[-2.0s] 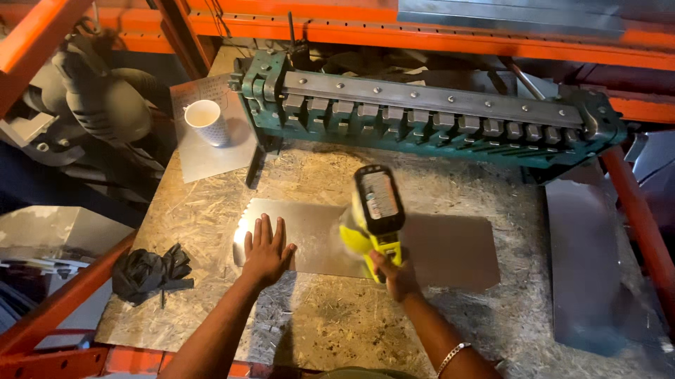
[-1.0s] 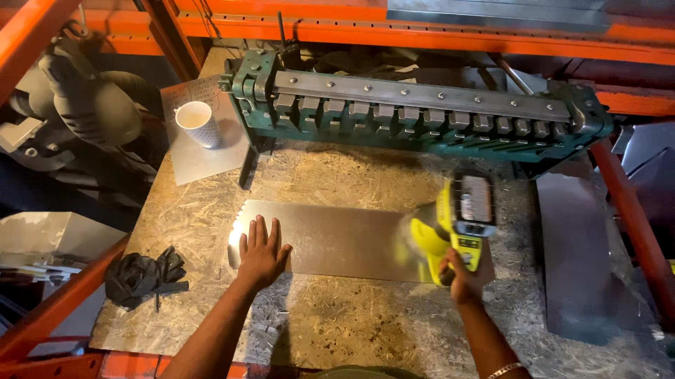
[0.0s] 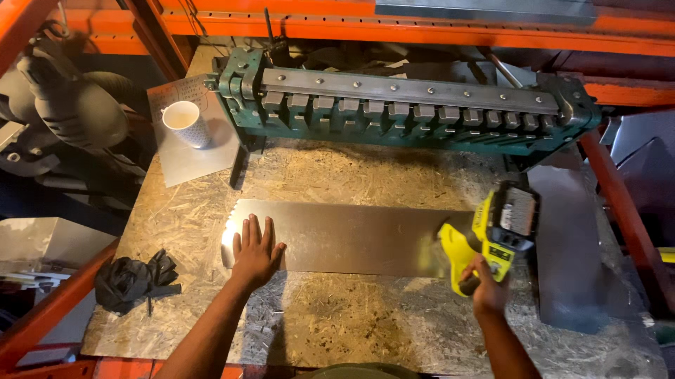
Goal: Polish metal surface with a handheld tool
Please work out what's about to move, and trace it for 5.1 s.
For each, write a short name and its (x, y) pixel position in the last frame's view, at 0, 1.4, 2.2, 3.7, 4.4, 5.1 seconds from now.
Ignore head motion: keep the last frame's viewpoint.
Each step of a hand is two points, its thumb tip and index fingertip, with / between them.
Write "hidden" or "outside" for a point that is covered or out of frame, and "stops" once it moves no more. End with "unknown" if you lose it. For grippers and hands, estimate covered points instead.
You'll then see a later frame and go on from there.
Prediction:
yellow-green cordless polisher: (489, 238) (387, 235) (505, 242) (337, 243) (473, 240) (490, 231)
right hand: (476, 257)/(475, 266) (394, 270)/(401, 265) (494, 261)/(490, 272) (346, 286)/(349, 288) (463, 267)/(460, 273) (482, 243)/(480, 254)

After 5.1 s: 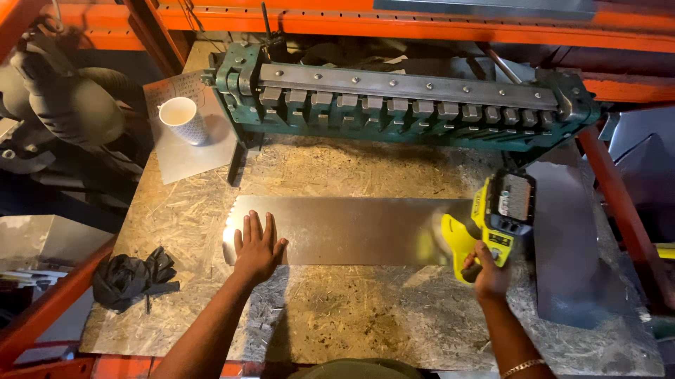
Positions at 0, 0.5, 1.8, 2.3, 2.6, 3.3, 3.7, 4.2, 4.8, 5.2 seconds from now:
yellow-green cordless polisher: (488, 226) (409, 220) (407, 207) (499, 208) (512, 205) (435, 197) (366, 196) (322, 201) (399, 202) (462, 202)
right hand: (480, 238)/(478, 249) (395, 251)/(393, 242) (409, 242)/(406, 231) (488, 213)/(487, 226) (501, 206)/(513, 222) (422, 209)/(420, 228) (354, 208)/(359, 232) (317, 227)/(328, 243) (395, 223)/(401, 230) (451, 211)/(467, 221)

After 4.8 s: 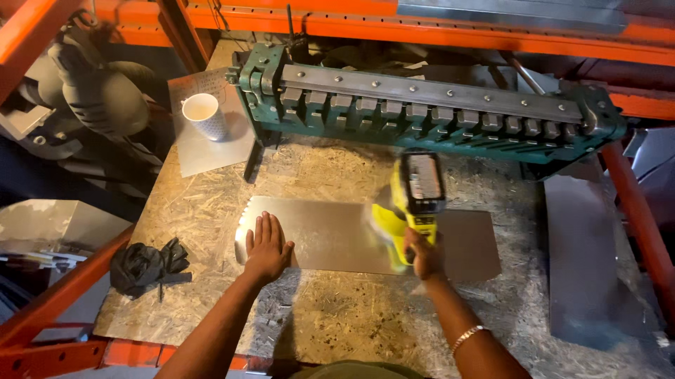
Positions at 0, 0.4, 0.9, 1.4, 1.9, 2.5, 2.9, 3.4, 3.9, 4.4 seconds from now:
yellow-green cordless polisher: (411, 207) (476, 211) (514, 226) (423, 210) (330, 217) (404, 218) (487, 225) (520, 237) (419, 222) (321, 225)
left hand: (292, 241)/(274, 218) (293, 241)/(275, 217) (294, 241)/(275, 218) (292, 240)/(274, 217) (289, 251)/(274, 218) (289, 252)/(273, 217) (292, 250)/(275, 217) (293, 250)/(275, 217) (286, 229)/(273, 216) (279, 229)/(274, 216)
right hand: (406, 229)/(412, 236) (465, 220)/(480, 231) (496, 234)/(504, 248) (413, 227)/(400, 241) (329, 249)/(337, 251) (412, 261)/(405, 246) (477, 234)/(475, 245) (497, 244)/(510, 263) (398, 235)/(396, 260) (325, 261)/(331, 265)

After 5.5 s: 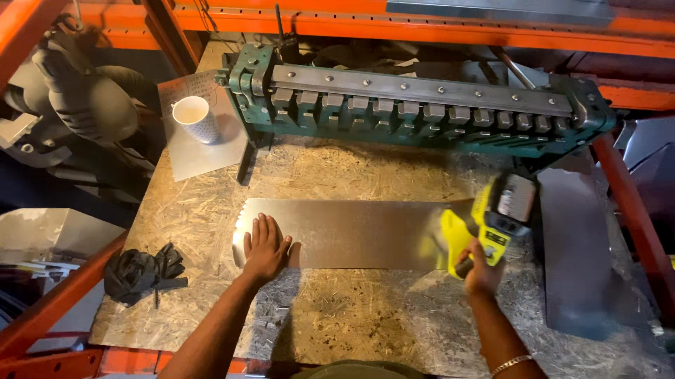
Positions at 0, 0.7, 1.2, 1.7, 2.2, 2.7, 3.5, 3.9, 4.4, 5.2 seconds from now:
yellow-green cordless polisher: (487, 226) (466, 237) (354, 231) (331, 237) (432, 234) (507, 240) (497, 206) (518, 249) (483, 230) (495, 236)
left hand: (292, 236)/(271, 218) (290, 236)/(269, 215) (276, 231)/(266, 216) (274, 231)/(266, 216) (286, 235)/(269, 215) (293, 242)/(271, 216) (290, 242)/(267, 217) (286, 249)/(267, 222) (285, 254)/(267, 225) (290, 249)/(276, 222)
right hand: (473, 239)/(484, 249) (451, 264)/(445, 273) (348, 267)/(349, 270) (336, 276)/(332, 270) (427, 266)/(428, 280) (496, 259)/(493, 272) (494, 207)/(511, 215) (505, 270)/(503, 277) (475, 253)/(474, 265) (488, 263)/(487, 274)

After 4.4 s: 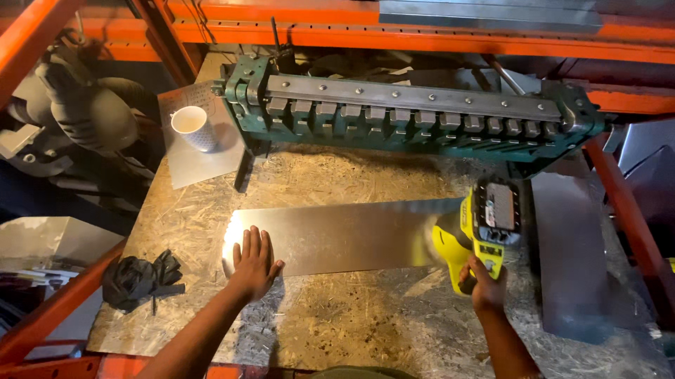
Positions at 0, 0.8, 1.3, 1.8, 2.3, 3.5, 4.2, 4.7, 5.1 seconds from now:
yellow-green cordless polisher: (478, 234) (490, 240) (466, 229) (484, 228) (463, 245) (472, 248) (434, 208) (470, 238) (443, 243)
right hand: (470, 257)/(469, 269) (484, 267)/(483, 278) (467, 256)/(463, 270) (481, 248)/(480, 267) (456, 278)/(450, 294) (466, 279)/(466, 291) (432, 226)/(436, 237) (466, 265)/(460, 286) (439, 277)/(435, 292)

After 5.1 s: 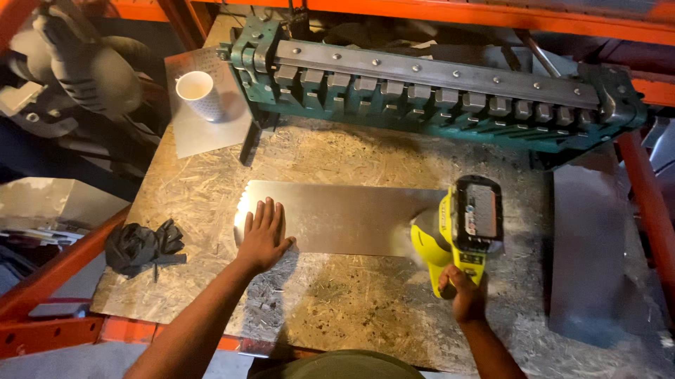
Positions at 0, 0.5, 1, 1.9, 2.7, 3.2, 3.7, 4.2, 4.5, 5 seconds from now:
yellow-green cordless polisher: (458, 234) (431, 191) (459, 213) (409, 202) (466, 231) (420, 232) (406, 196) (449, 210) (451, 227) (388, 225)
right hand: (451, 268)/(445, 283) (426, 210)/(424, 232) (452, 240)/(456, 241) (404, 227)/(407, 248) (457, 262)/(453, 273) (416, 264)/(422, 277) (402, 220)/(403, 244) (427, 232)/(426, 253) (430, 255)/(422, 275) (397, 255)/(384, 269)

